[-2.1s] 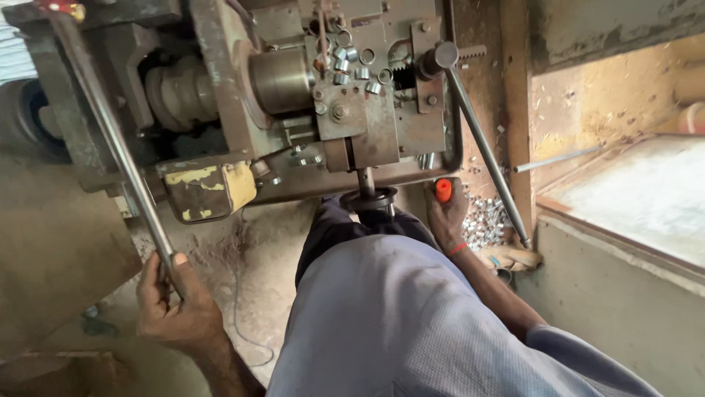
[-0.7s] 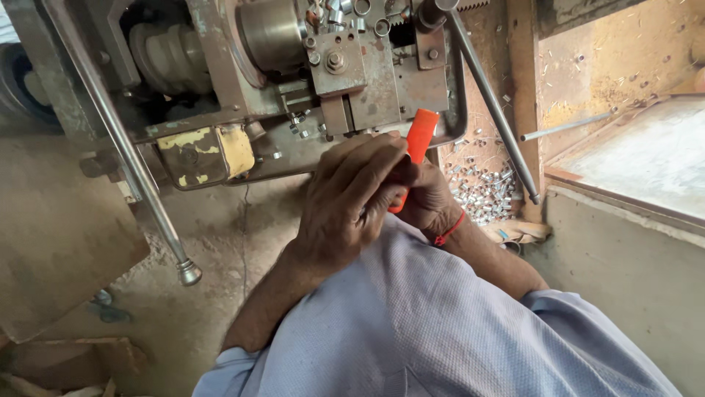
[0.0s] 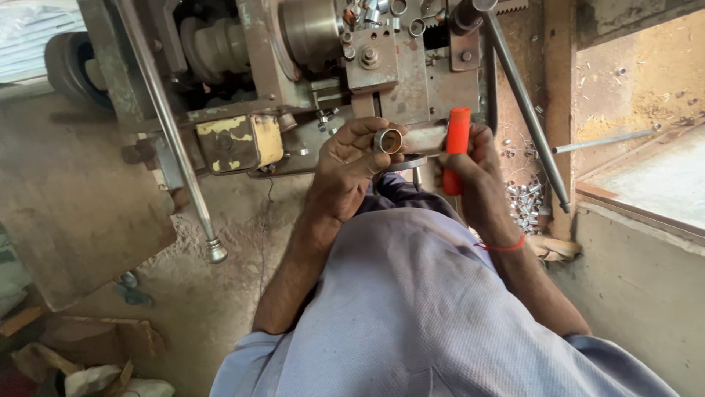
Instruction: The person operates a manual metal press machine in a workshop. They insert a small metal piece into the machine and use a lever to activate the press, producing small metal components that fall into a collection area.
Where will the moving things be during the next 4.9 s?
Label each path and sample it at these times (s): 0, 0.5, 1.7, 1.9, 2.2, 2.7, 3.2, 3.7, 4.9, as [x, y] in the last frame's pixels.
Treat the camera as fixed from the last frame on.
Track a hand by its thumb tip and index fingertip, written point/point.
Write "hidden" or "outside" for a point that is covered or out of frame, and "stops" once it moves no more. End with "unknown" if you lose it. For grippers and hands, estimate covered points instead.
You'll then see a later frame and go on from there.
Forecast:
orange plastic tube: [456, 151] [432, 160] [423, 161] [411, 164] [415, 175] [443, 166] [420, 166] [420, 170] [413, 164]
small metal ring: [389, 141] [378, 150] [394, 152] [389, 161] [378, 157] [364, 151] [380, 161] [379, 164] [374, 161]
left hand: [387, 155]/[385, 123] [378, 168]/[379, 134] [400, 181]/[392, 138] [407, 183]/[390, 133] [382, 168]/[381, 142] [370, 161]/[368, 129] [382, 174]/[382, 137] [385, 173]/[387, 153] [386, 188]/[374, 135]
right hand: [440, 154]/[454, 131] [425, 182]/[438, 154] [415, 179]/[424, 151] [404, 182]/[412, 154] [402, 187]/[413, 159] [434, 179]/[449, 154] [413, 183]/[423, 160] [414, 188]/[419, 163] [407, 179]/[414, 160]

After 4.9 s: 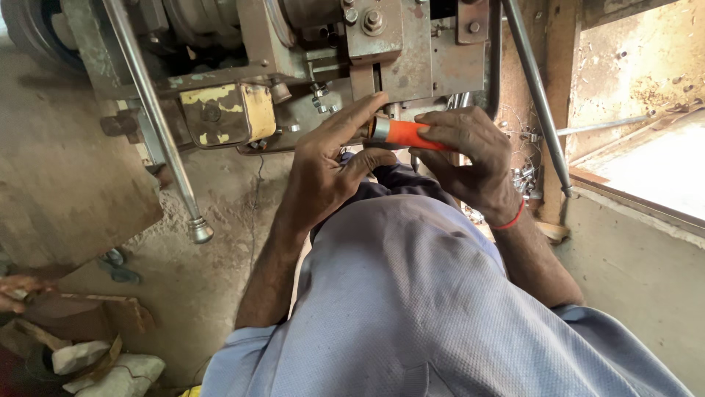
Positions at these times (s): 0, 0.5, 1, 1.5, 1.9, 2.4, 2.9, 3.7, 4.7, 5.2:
orange plastic tube: [421, 136] [421, 147] [420, 148] [416, 142] [416, 156] [423, 164] [461, 147] [465, 105] [450, 96] [450, 96]
small metal ring: [379, 130] [379, 146] [380, 146] [377, 137] [388, 158] [396, 164] [364, 155] hidden hidden hidden
long steel lever with knob end: [150, 97] [150, 97] [150, 97] [150, 97] [150, 97] [150, 97] [150, 97] [150, 97] [158, 67] [168, 68]
left hand: [392, 159]/[382, 100] [394, 164]/[389, 134] [393, 160]/[389, 135] [389, 159]/[385, 128] [400, 170]/[392, 153] [410, 178]/[403, 161] [372, 164]/[370, 153] [330, 112]/[312, 112] [177, 168]/[148, 164] [192, 162]/[172, 156]
right hand: [413, 152]/[422, 131] [414, 160]/[411, 146] [412, 160]/[408, 143] [405, 162]/[409, 130] [405, 175]/[411, 143] [412, 187]/[416, 151] [443, 161]/[465, 148] [466, 113]/[484, 92] outside outside

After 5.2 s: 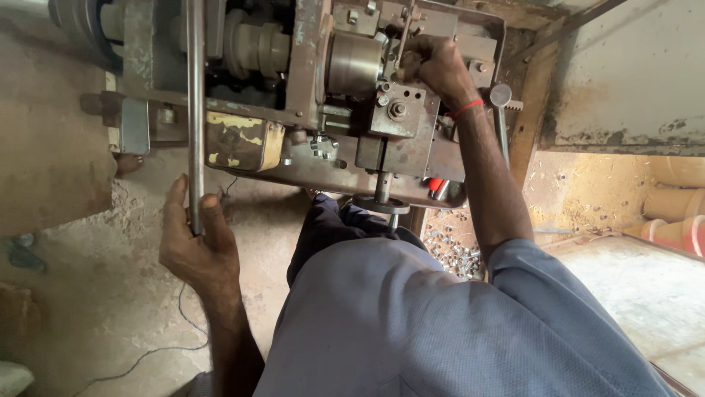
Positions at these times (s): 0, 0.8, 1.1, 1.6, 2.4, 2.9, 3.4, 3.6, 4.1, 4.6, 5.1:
long steel lever with knob end: [196, 94] [205, 97] [204, 98] [202, 100] [150, 72] [144, 76] [136, 74] [126, 56] [106, 72] [93, 83] [96, 82]
dark metal handwheel: [381, 204] [381, 204] [381, 204] [381, 204] [381, 204] [388, 207] [373, 207] [367, 206] [373, 207] [378, 205] [378, 200]
left hand: [210, 197]/[179, 180] [211, 197]/[190, 177] [218, 197]/[201, 176] [219, 197]/[201, 181] [21, 207]/[52, 197] outside/[19, 182] outside outside outside outside outside
right hand: [410, 62]/[403, 48] outside outside [480, 41]/[481, 42] [399, 252]/[399, 260] [393, 210]/[398, 206] [356, 200]/[362, 208] [347, 198]/[356, 200] [341, 204]/[350, 206] [342, 208]/[345, 222] [354, 210]/[354, 209]

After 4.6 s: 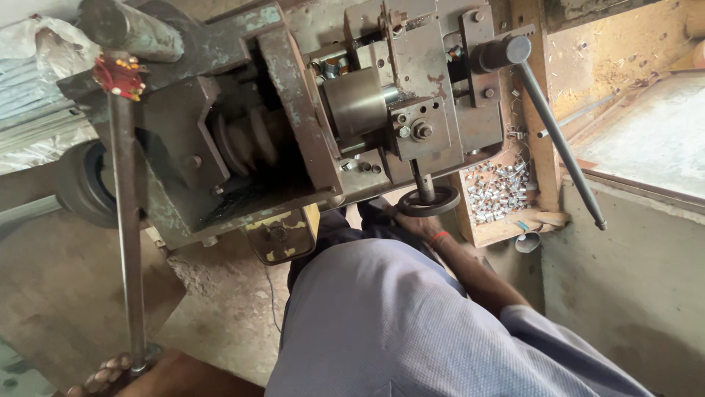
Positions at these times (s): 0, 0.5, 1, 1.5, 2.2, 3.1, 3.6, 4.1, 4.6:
dark metal handwheel: [428, 201] [427, 191] [426, 187] [418, 179] [420, 185] [418, 192] [418, 189] [411, 184] [413, 186]
left hand: outside/[60, 381] outside/[60, 383] [107, 368]/[78, 372] outside/[88, 371] outside/[79, 378] [89, 391]/[75, 388] outside/[76, 378] outside/[63, 396] outside/[76, 379]
right hand: [389, 209]/[398, 219] [403, 207]/[400, 203] [406, 214]/[404, 206] [465, 192]/[440, 217] [475, 187]/[455, 217] [410, 210]/[406, 205] [415, 219]/[409, 224] [443, 198]/[435, 218] [469, 184]/[454, 218]

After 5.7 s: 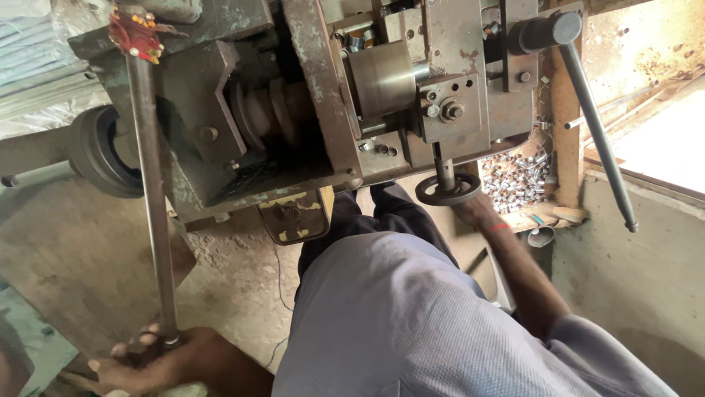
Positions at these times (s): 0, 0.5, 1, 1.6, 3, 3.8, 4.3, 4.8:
long steel lever with knob end: [153, 190] [143, 196] [139, 197] [142, 196] [140, 194] [138, 195] [138, 193] [148, 193]
left hand: [91, 376]/[101, 358] [103, 354]/[63, 361] [72, 380]/[94, 346] [109, 344]/[71, 363] [99, 353]/[63, 367] [106, 348]/[65, 369] [113, 343]/[66, 370] [130, 336]/[75, 370]
right hand: [446, 194]/[445, 186] [426, 198]/[425, 199] [494, 178]/[471, 208] [478, 190]/[457, 213] [424, 207]/[420, 211] [490, 178]/[472, 211] [458, 189]/[451, 189] [448, 196]/[449, 187]

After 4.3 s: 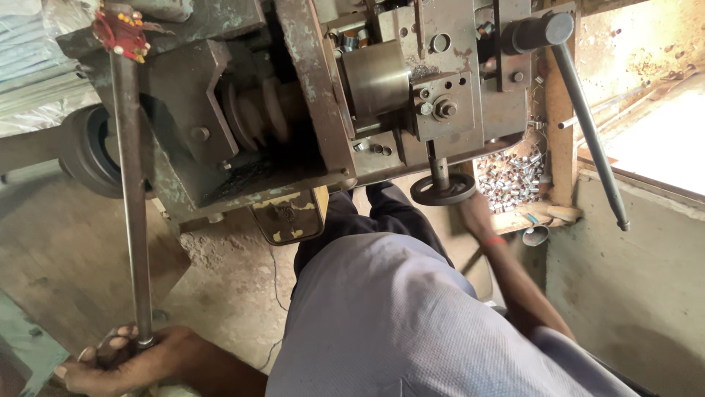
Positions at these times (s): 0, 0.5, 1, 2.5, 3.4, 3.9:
left hand: [108, 342]/[60, 369] [125, 334]/[69, 368] [107, 341]/[57, 371] [108, 340]/[61, 364] [98, 343]/[57, 365] [103, 355]/[59, 365]
right hand: [456, 188]/[449, 188] [446, 195]/[447, 186] [425, 199]/[424, 199] [442, 214]/[431, 219] [414, 208]/[415, 220] [487, 176]/[458, 191]

